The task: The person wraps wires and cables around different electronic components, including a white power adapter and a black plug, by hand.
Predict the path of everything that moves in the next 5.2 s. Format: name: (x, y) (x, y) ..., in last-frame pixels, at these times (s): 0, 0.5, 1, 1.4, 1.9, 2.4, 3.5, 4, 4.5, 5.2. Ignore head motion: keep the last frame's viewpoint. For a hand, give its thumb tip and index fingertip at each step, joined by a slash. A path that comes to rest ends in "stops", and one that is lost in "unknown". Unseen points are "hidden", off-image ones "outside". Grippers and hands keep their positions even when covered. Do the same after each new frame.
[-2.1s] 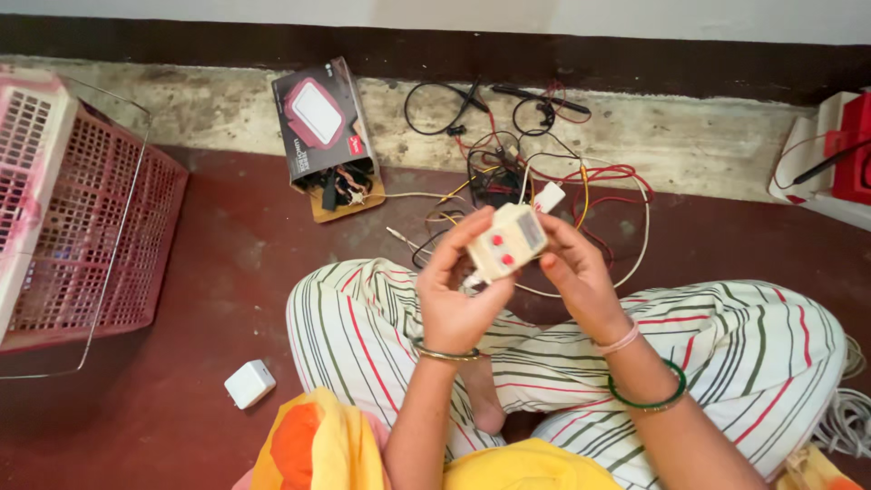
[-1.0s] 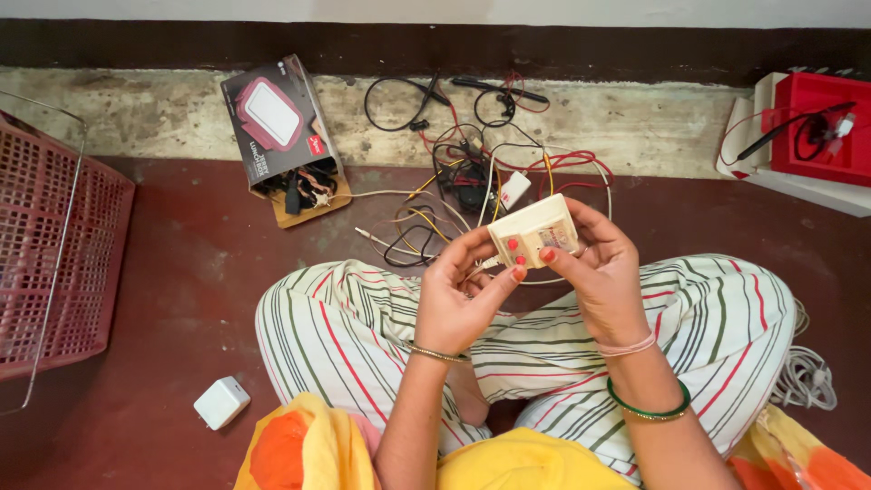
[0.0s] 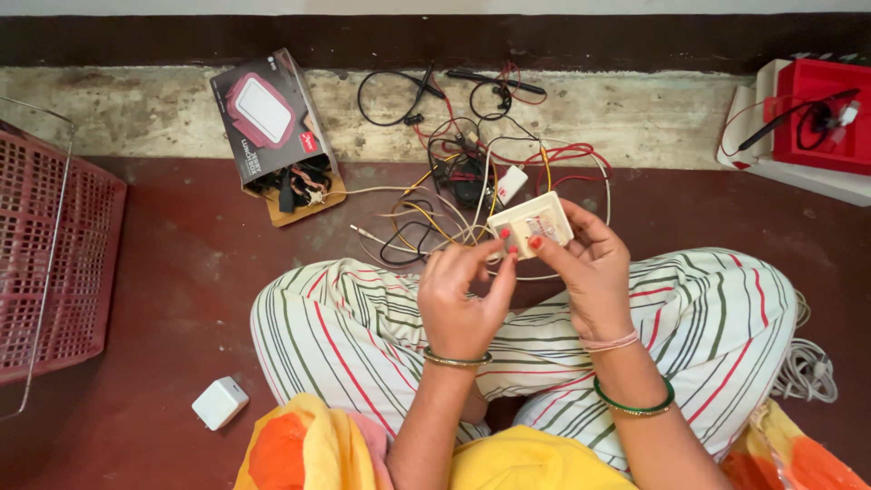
white power adapter with cord: (531, 226) (535, 228) (601, 218) (840, 208) (557, 288) (730, 295) (720, 240) (858, 179) (646, 265) (806, 288)
left hand: (509, 260)/(499, 245) (529, 267)/(516, 233) (487, 297)/(475, 295) (431, 278)/(424, 287) (508, 238)/(506, 237) (476, 261)/(464, 262) (473, 262)/(474, 242) (318, 223)/(306, 217) (522, 265)/(515, 252) (299, 234)/(295, 212)
right hand: (538, 243)/(552, 204) (562, 232)/(553, 202) (643, 216)/(611, 188) outside/(831, 190) (590, 258)/(528, 242) (813, 291)/(723, 236) (768, 214)/(720, 209) outside/(846, 98) (700, 220)/(629, 221) (850, 242)/(811, 241)

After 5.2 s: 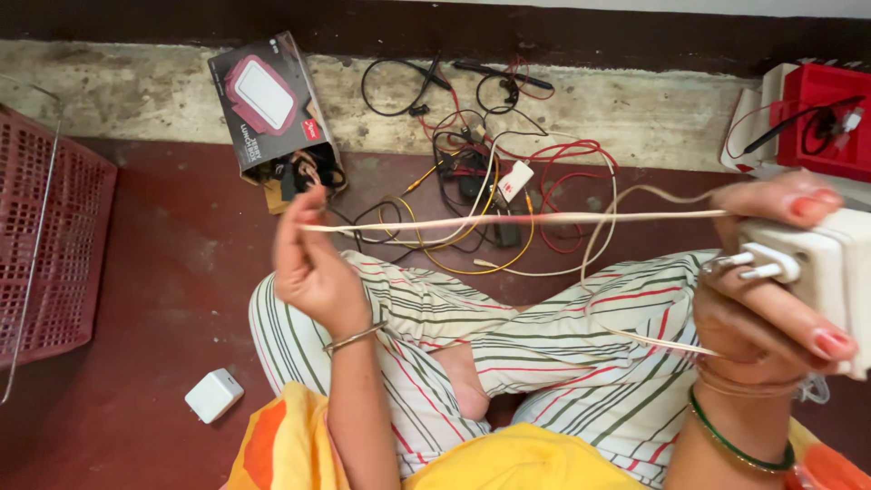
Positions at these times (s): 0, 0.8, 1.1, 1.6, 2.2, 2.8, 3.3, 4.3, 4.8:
white power adapter with cord: (814, 283) (466, 270) (518, 252) (568, 245) (546, 255) (575, 250) (596, 237) (564, 274) (542, 287)
left hand: (301, 218)/(297, 196) (417, 315)/(420, 288) (365, 273)/(365, 246) (430, 226)/(436, 206) (557, 290)/(522, 232) (567, 309)/(528, 240) (518, 323)/(504, 301) (507, 271)/(511, 257) (482, 248)/(484, 241)
right hand: (855, 240)/(819, 237) (481, 237)/(441, 236) (541, 220)/(493, 206) (580, 217)/(559, 201) (577, 245)/(554, 218) (596, 255)/(572, 209) (629, 236)/(586, 206) (582, 275)/(536, 240) (549, 307)/(537, 260)

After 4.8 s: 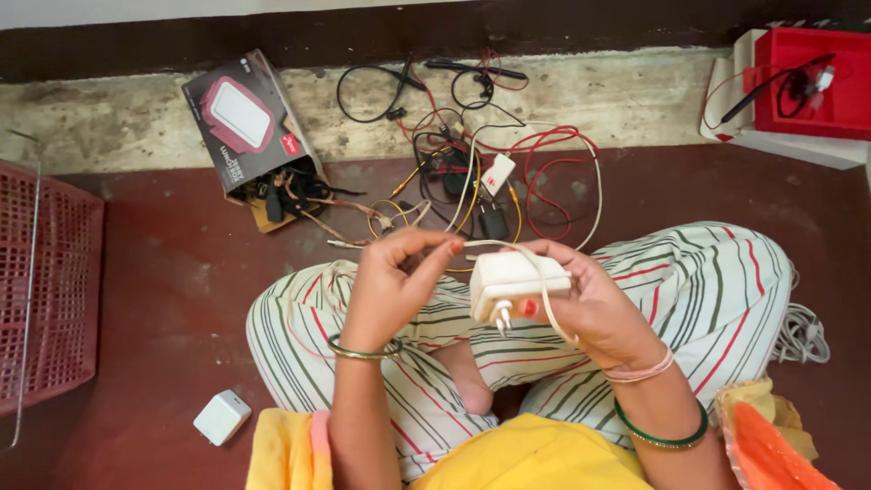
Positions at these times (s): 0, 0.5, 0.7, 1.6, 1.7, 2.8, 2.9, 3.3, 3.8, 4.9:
white power adapter with cord: (519, 283) (542, 235) (525, 234) (540, 246) (542, 234) (556, 312) (551, 267) (539, 234) (523, 337) (531, 238)
left hand: (453, 250)/(455, 242) (505, 326)/(503, 297) (520, 340)/(511, 333) (504, 277)/(519, 285) (510, 284)/(522, 288) (508, 273)/(515, 277) (507, 272)/(516, 268) (529, 328)/(513, 324) (505, 321)/(491, 307) (523, 277)/(510, 274)
right hand: (526, 303)/(513, 255) (551, 242)/(551, 205) (527, 258)/(541, 213) (565, 261)/(551, 214) (558, 250)/(562, 203) (593, 329)/(554, 265) (595, 292)/(562, 231) (543, 261)/(565, 215) (550, 345)/(521, 301) (558, 235)/(541, 218)

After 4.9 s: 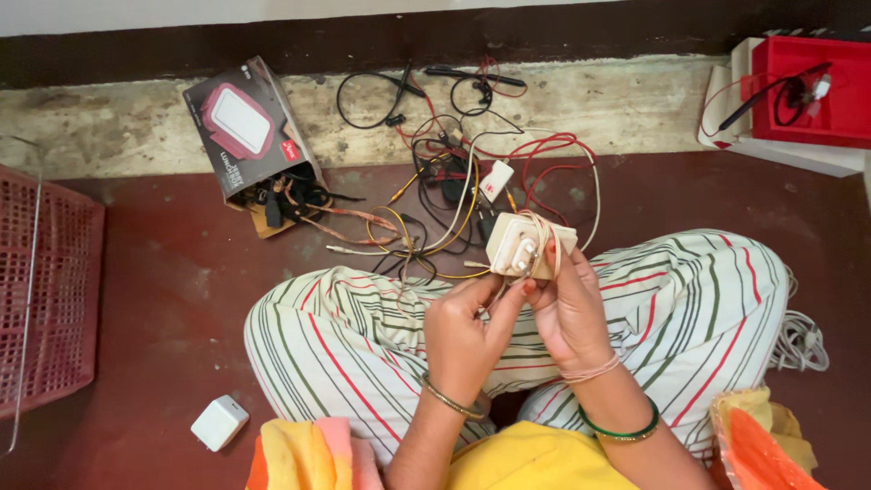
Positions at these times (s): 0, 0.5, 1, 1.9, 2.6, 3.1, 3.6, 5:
white power adapter with cord: (529, 246) (528, 254) (519, 260) (530, 250) (745, 139) (719, 173) (681, 188) (515, 334)
left hand: (521, 286)/(509, 282) (524, 294)/(498, 296) (514, 296)/(497, 304) (502, 313)/(489, 279) (453, 232)/(458, 223) (427, 221)/(430, 209) (404, 258)/(408, 217) (486, 278)/(490, 277)
right hand: (556, 244)/(540, 227) (560, 252)/(537, 238) (548, 266)/(531, 243) (543, 270)/(549, 241) (790, 211)/(738, 146) (775, 239)/(733, 172) (738, 239)/(695, 177) (559, 340)/(528, 296)

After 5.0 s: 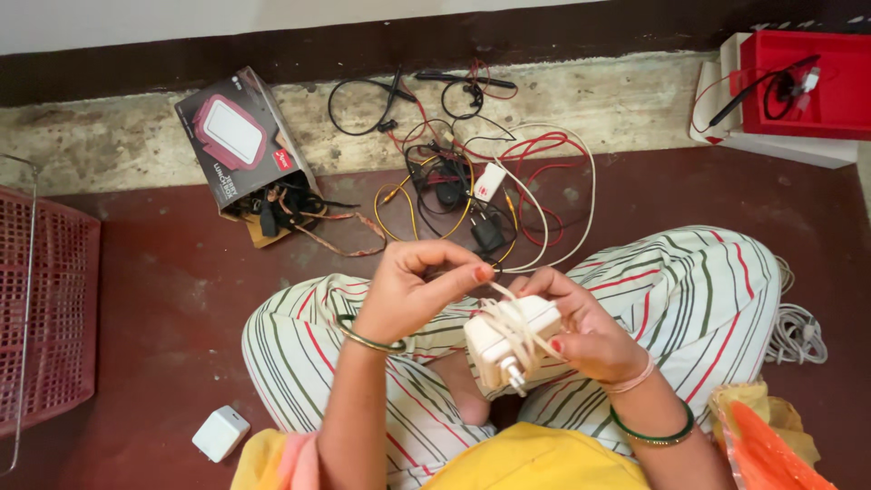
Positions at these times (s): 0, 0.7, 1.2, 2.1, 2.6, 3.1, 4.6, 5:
white power adapter with cord: (513, 338) (531, 246) (502, 302) (517, 315) (513, 325) (518, 299) (863, 155) (863, 243)
left hand: (483, 283)/(486, 281) (491, 317)/(490, 300) (485, 340)/(484, 329) (480, 303)/(487, 285) (468, 304)/(471, 286) (541, 331)/(490, 264) (825, 180)/(785, 118) (850, 236)/(804, 215)
right hand: (557, 342)/(525, 299) (555, 264)/(554, 233) (518, 305)/(509, 276) (549, 297)/(510, 277) (540, 307)/(507, 286) (549, 289)/(530, 267) (849, 165)/(844, 146) outside/(865, 246)

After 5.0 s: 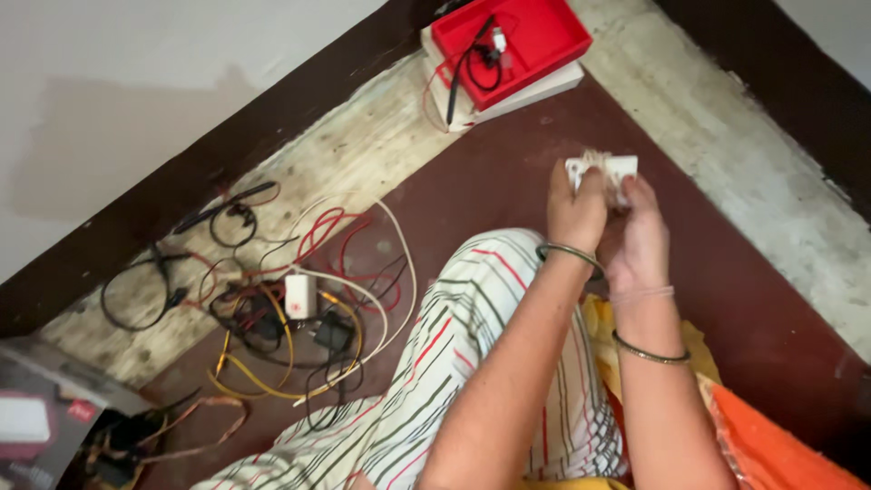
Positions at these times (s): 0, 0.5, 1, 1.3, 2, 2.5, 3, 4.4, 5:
white power adapter with cord: (602, 176) (643, 188) (552, 169) (518, 147) (501, 139) (484, 142) (472, 163) stops
black cable with black plug: (332, 384) (332, 384) (332, 384) (332, 384) (332, 384) (332, 384) (332, 384) (261, 316) (310, 291)
left hand: (594, 170)/(562, 158) (569, 168)/(556, 172) (646, 193)/(587, 149) (612, 181)/(555, 158) (556, 155)/(506, 168) (538, 151)/(493, 156) (282, 313)/(280, 291) (164, 485)/(175, 457) (233, 438)/(245, 416)
right hand: (630, 176)/(613, 166) (644, 184)/(651, 177) (554, 179)/(576, 151) (508, 146)/(518, 107) (505, 169)/(509, 122) (502, 148)/(500, 101) (334, 281)/(314, 251) (320, 259)/(312, 278) (319, 455)/outside

